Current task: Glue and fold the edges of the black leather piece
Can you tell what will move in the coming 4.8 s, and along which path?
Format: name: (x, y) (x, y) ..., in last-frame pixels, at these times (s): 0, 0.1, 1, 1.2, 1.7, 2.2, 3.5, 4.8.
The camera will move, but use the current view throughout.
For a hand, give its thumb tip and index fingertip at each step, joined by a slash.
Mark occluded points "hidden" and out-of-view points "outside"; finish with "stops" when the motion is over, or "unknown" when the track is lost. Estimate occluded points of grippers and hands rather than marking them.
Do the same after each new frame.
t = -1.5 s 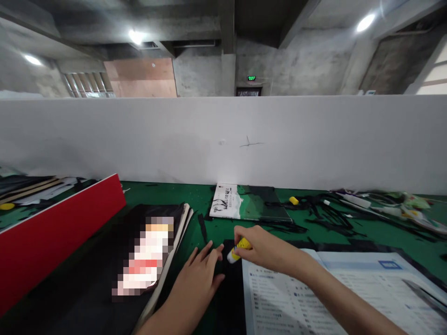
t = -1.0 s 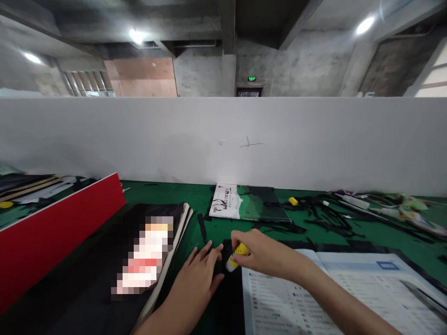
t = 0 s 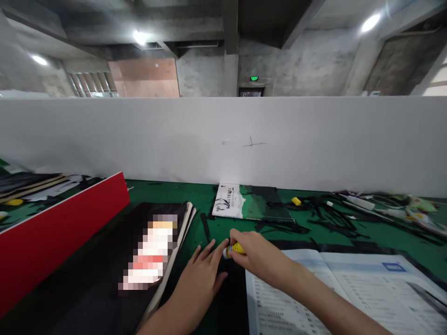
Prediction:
yellow glue stick: (235, 249) (238, 250) (236, 246) (237, 247) (236, 244) (239, 254) (244, 247) (241, 253)
left hand: (219, 271)/(229, 243) (219, 271)/(230, 243) (219, 270)/(230, 242) (219, 271)/(227, 254) stops
right hand: (233, 252)/(236, 251) (233, 254)/(236, 252) (234, 249)/(235, 247) (232, 248)/(235, 245) (232, 245)/(236, 243) (236, 253)/(240, 251) (244, 250)/(246, 248) (238, 252)/(241, 249)

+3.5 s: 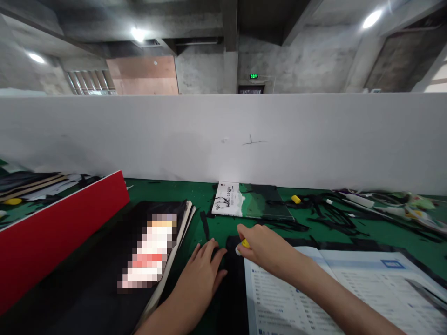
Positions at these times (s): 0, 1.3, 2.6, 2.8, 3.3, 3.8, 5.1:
yellow glue stick: (243, 246) (240, 251) (233, 249) (236, 249) (239, 243) (238, 249) (257, 216)
right hand: (243, 248)/(245, 247) (237, 250)/(240, 248) (232, 250)/(234, 246) (231, 248)/(235, 245) (236, 243)/(239, 241) (237, 249)/(240, 245) (251, 220)/(252, 211)

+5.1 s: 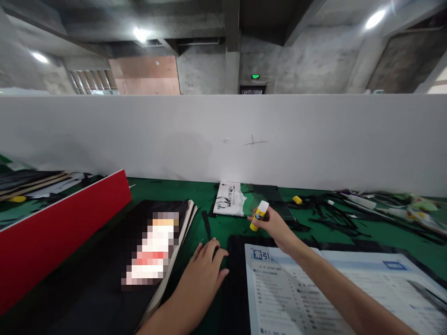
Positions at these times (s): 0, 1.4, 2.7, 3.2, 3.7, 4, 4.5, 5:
left hand: (221, 269)/(228, 256) (220, 268)/(227, 257) (223, 263)/(240, 254) (230, 252)/(239, 251) (226, 251)/(231, 254) (224, 250)/(228, 250) (231, 255)/(238, 248) (227, 256)/(234, 255)
right hand: (253, 220)/(254, 210) (264, 247)/(262, 237) (265, 258)/(243, 246) (261, 258)/(242, 247) (267, 258)/(242, 243) (268, 259)/(244, 247) stops

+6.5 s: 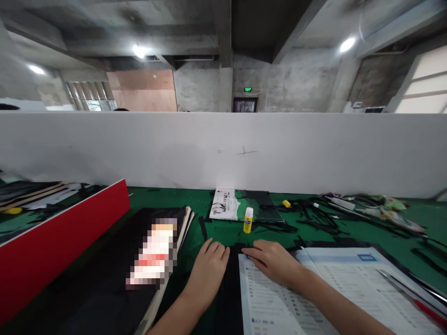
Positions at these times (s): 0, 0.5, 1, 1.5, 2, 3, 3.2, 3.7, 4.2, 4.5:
yellow glue stick: (248, 221) (248, 221) (248, 221) (246, 222) (229, 237) (240, 237) (236, 237) (232, 239) (238, 233) (236, 237)
right hand: (253, 257)/(243, 251) (254, 257)/(241, 251) (253, 256)/(244, 250) (241, 226)/(246, 225) (227, 243)/(229, 244) (236, 244)/(240, 245) (234, 243)/(237, 244) (228, 246)/(231, 246) (234, 238)/(238, 240) (233, 243)/(237, 244)

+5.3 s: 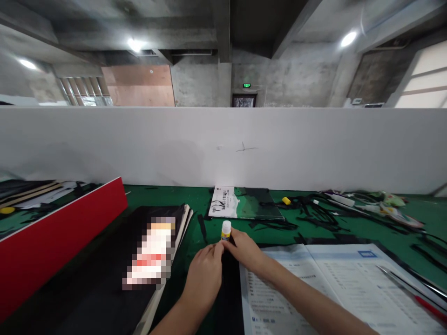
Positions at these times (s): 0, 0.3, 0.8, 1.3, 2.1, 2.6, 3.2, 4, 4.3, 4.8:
yellow glue stick: (226, 233) (238, 217) (233, 235) stops
right hand: (222, 241)/(224, 240) (231, 223)/(233, 225) (230, 243)/(233, 242) stops

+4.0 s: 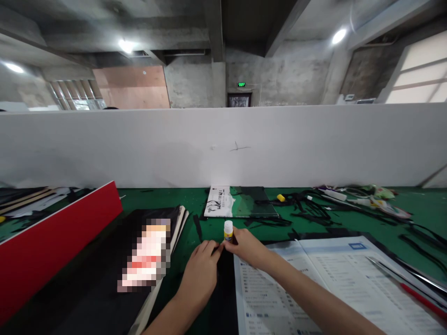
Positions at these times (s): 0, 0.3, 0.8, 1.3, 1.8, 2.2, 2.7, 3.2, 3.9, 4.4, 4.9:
yellow glue stick: (228, 234) (228, 233) (228, 233) (227, 236) (230, 235) (226, 238) (230, 233) (236, 231) (245, 221) (249, 212) (233, 242)
right hand: (226, 242)/(226, 240) (225, 242)/(226, 240) (226, 242)/(227, 241) (226, 244)/(228, 243) (228, 246)/(232, 245) (225, 245)/(229, 245) (229, 242)/(232, 241) (234, 240)/(238, 240) (240, 224)/(247, 227) (244, 217)/(245, 217) (237, 247)/(235, 240)

